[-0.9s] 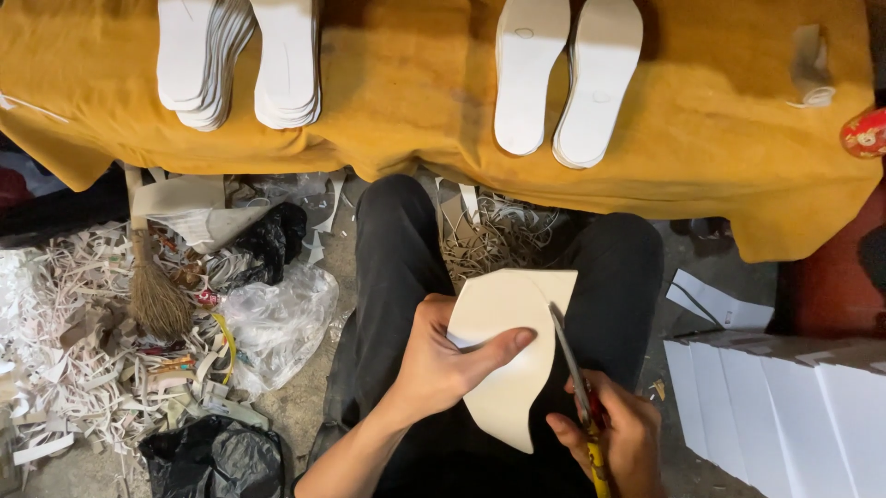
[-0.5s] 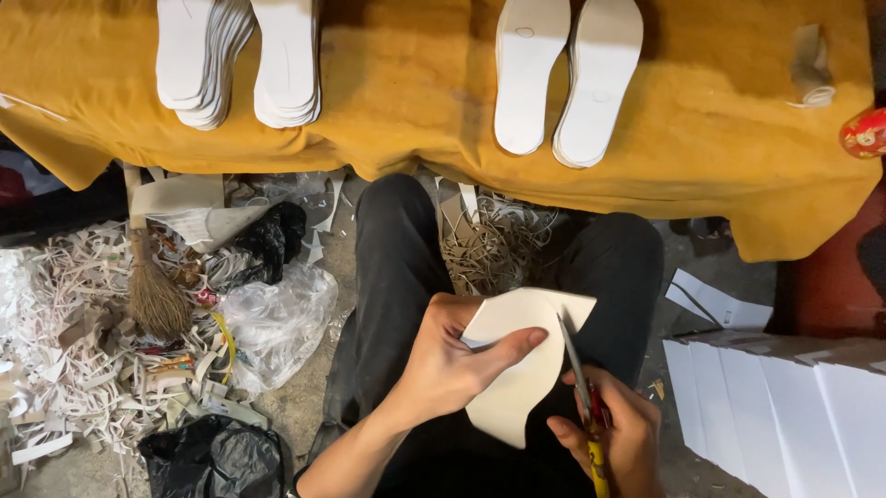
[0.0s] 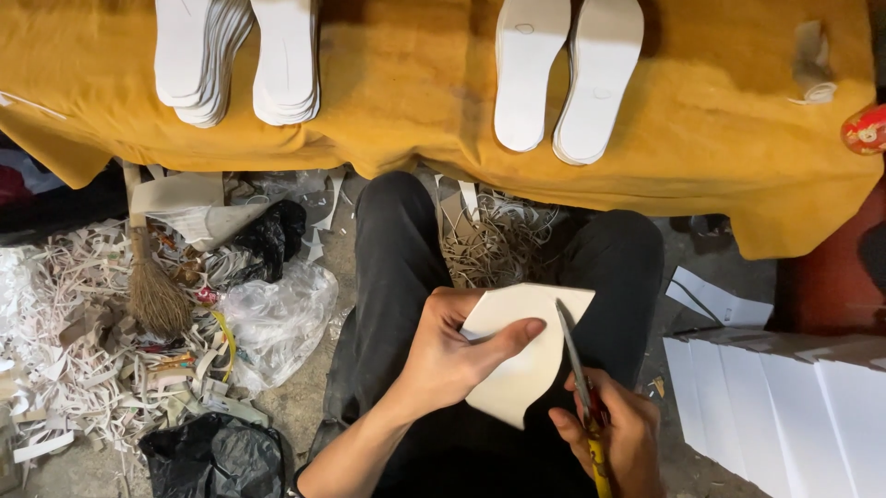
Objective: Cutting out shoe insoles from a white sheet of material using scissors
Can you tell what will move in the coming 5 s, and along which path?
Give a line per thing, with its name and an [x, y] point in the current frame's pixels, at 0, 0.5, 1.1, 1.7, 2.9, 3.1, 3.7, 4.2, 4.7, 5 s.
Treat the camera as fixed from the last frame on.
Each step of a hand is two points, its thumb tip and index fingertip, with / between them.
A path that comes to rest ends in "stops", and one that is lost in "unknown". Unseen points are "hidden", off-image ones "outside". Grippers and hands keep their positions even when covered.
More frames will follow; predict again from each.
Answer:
scissors with red and yellow handles: [586, 401] [592, 400] [609, 402] [612, 394] [568, 394] [571, 396] [573, 396] [579, 400] [590, 394] [595, 398]
white insole piece: [518, 354] [510, 367] [485, 389] [476, 394] [395, 357] [402, 355] [407, 332] [411, 329] [406, 315] [425, 295]
left hand: [540, 325]/[492, 354] [540, 332]/[503, 357] [536, 345]/[472, 359] [535, 357]/[541, 360] [525, 314]/[536, 359] [525, 323]/[531, 360] [522, 315]/[534, 355] [525, 326]/[543, 354] [526, 327]/[536, 354] [526, 322]/[544, 336]
right hand: [554, 407]/[571, 390] [556, 412]/[581, 386] [565, 417]/[599, 379] [567, 421]/[602, 374] [530, 398]/[555, 382] [533, 406]/[556, 377] [535, 408]/[560, 383] [541, 411]/[569, 384] [551, 415]/[585, 370] [553, 410]/[586, 379]

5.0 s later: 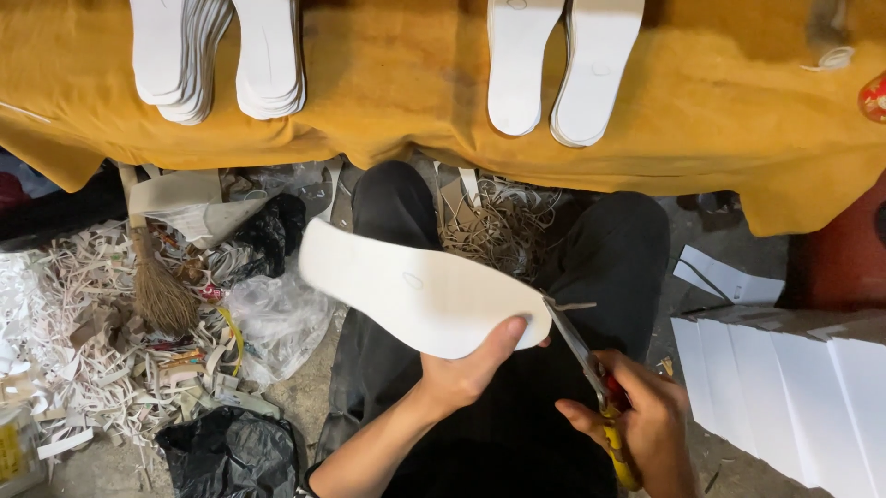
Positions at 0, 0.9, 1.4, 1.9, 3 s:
scissors with red and yellow handles: [601, 387] [613, 384] [615, 380] [609, 313] [622, 257]
white insole piece: [419, 292] [388, 293] [396, 287] [482, 270] [499, 14]
left hand: [525, 317]/[544, 330] [520, 318]/[532, 337] [527, 319]/[537, 341] [569, 303]/[574, 302] [460, 82]/[450, 77]
right hand: [557, 401]/[591, 367] [569, 400]/[608, 372] [566, 400]/[608, 361] [581, 314]/[579, 336] [609, 241]/[598, 248]

